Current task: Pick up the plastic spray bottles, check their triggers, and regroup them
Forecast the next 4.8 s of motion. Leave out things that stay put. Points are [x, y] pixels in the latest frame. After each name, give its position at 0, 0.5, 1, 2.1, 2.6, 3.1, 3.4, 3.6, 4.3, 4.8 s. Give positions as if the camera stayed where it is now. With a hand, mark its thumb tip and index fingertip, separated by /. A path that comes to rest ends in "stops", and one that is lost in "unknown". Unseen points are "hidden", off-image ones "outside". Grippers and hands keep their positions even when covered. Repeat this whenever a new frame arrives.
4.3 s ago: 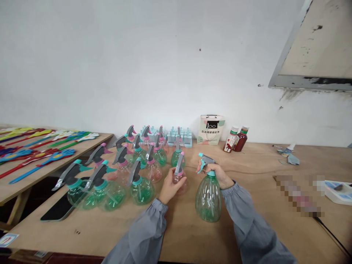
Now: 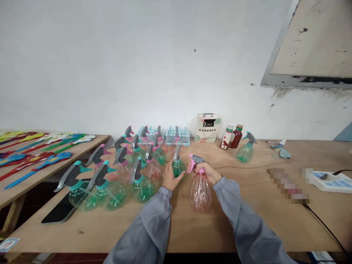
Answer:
pink spray bottle with pink trigger: [200, 190] [198, 188] [199, 187] [263, 170] [261, 166] [259, 162] stops
green spray bottle with teal trigger: [178, 166] [178, 166] [178, 166] [179, 167] [179, 167] [180, 167] [191, 174] [202, 182] [209, 184] [208, 182]
pink spray bottle with pink trigger: [177, 142] [177, 142] [177, 142] [177, 142] [177, 142] [177, 142] [177, 142] [177, 142] [181, 145] [176, 172]
left hand: [182, 171]/[173, 159] [183, 171]/[173, 159] [183, 171]/[174, 159] [184, 171]/[174, 159] [184, 171]/[174, 160] [185, 173]/[175, 160] [198, 181]/[186, 168] [209, 191]/[199, 174] [184, 149]/[176, 142] [180, 178]/[171, 167]
right hand: [195, 171]/[192, 168] [198, 168]/[196, 167] [195, 169]/[193, 168] [261, 158]/[264, 156] unknown

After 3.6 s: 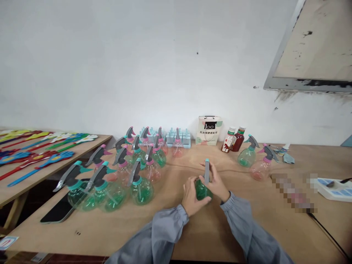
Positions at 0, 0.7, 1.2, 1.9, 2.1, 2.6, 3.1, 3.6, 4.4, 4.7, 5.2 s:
green spray bottle with teal trigger: [202, 186] [208, 189] [208, 187] [204, 192] [203, 192] [205, 194] [207, 194] [248, 194] [278, 185] [277, 184] [281, 184]
pink spray bottle with pink trigger: [178, 149] [180, 148] [174, 177] [175, 177] [174, 178] [174, 177] [174, 177] [174, 178] [176, 178] [175, 178] [183, 184]
left hand: [209, 196]/[199, 178] [185, 152]/[177, 144] [179, 181]/[171, 169] [179, 181]/[172, 168] [179, 181]/[172, 168] [179, 181]/[171, 169] [179, 181]/[171, 169] [179, 181]/[171, 168] [180, 181]/[173, 169] [180, 181]/[173, 168] [185, 188]/[179, 171]
right hand: [199, 177]/[203, 162] [204, 174]/[204, 165] [204, 165]/[198, 161] [201, 168]/[197, 170] [201, 169]/[196, 169] [202, 169]/[197, 171] [204, 170]/[200, 171] [253, 171]/[252, 167] [281, 165]/[287, 165] [279, 164]/[288, 161] [256, 180]/[262, 172]

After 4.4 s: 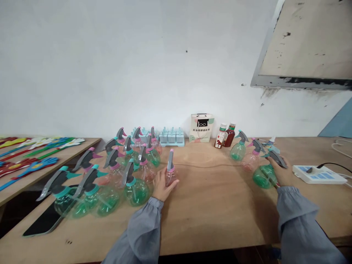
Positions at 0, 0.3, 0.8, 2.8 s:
pink spray bottle with pink trigger: [170, 175] [170, 175] [177, 180] [197, 184]
green spray bottle with teal trigger: [136, 190] [136, 190] [136, 190] [170, 175]
left hand: [175, 179]/[167, 167] [175, 179]/[167, 167] [181, 185]/[174, 169] [174, 177]/[166, 166]
right hand: [268, 156]/[272, 156] [265, 156]/[274, 152] [246, 171]/[251, 163] [194, 164]/[192, 163]

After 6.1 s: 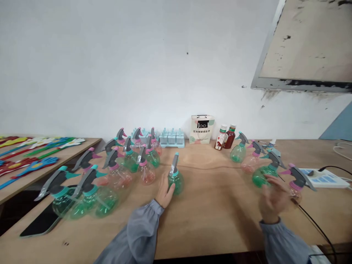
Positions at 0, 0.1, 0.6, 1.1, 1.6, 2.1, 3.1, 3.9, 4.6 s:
green spray bottle with teal trigger: [175, 181] [180, 184] [191, 186] [187, 190] [183, 188] [182, 190] [185, 183] [219, 166] [224, 153]
pink spray bottle with pink trigger: [146, 172] [146, 172] [143, 172] [155, 174] [160, 175] stops
left hand: [173, 183]/[171, 170] [176, 185]/[176, 172] [153, 172]/[136, 165] [162, 174]/[155, 167] [165, 176]/[159, 168] stops
right hand: [247, 181]/[251, 176] [224, 180]/[227, 172] [187, 171]/[187, 160] [184, 164]/[179, 158] [185, 166]/[181, 163] [184, 168]/[179, 164] [188, 162]/[187, 161] [220, 157]/[224, 153] [219, 151]/[230, 151]

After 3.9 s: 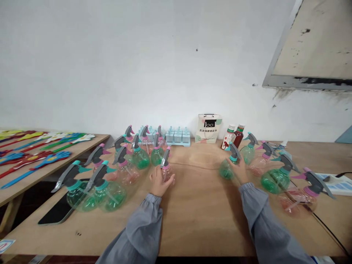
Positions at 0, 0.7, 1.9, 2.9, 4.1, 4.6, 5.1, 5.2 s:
green spray bottle with teal trigger: [228, 166] [232, 154] stops
pink spray bottle with pink trigger: [165, 172] [166, 172] [199, 183] [198, 185] [199, 186] [203, 179] [249, 175] [250, 173]
green spray bottle with pink trigger: [157, 154] [157, 154] [159, 153] [171, 173] stops
left hand: [171, 174]/[165, 165] [172, 174]/[165, 165] [165, 157]/[153, 149] [176, 178]/[166, 167] stops
right hand: [227, 158]/[232, 153] [226, 152]/[238, 152] [193, 165]/[193, 165] [192, 165]/[186, 159] [196, 166]/[190, 163] [203, 160]/[201, 156] [251, 157]/[254, 161] [252, 156]/[254, 159]

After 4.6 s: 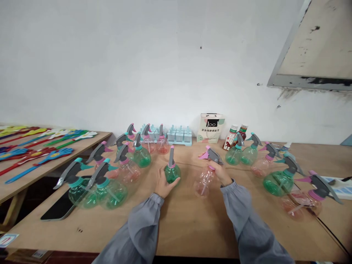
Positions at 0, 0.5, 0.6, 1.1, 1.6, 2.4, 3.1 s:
pink spray bottle with pink trigger: [205, 180] [251, 177] [252, 174] [249, 170] [246, 165] stops
green spray bottle with pink trigger: [172, 172] [172, 172] [172, 172] [172, 172] [184, 179] [201, 187] [205, 184]
pink spray bottle with pink trigger: [162, 144] [162, 144] [162, 144] [162, 144] [162, 144] [164, 144] [174, 180]
left hand: [177, 177]/[167, 166] [177, 177]/[168, 165] [177, 178]/[167, 165] [177, 177]/[168, 166] [186, 182]/[180, 171] [168, 139]/[164, 137] [174, 176]/[173, 170]
right hand: [205, 160]/[203, 156] [254, 159]/[256, 162] [255, 157]/[257, 161] unknown

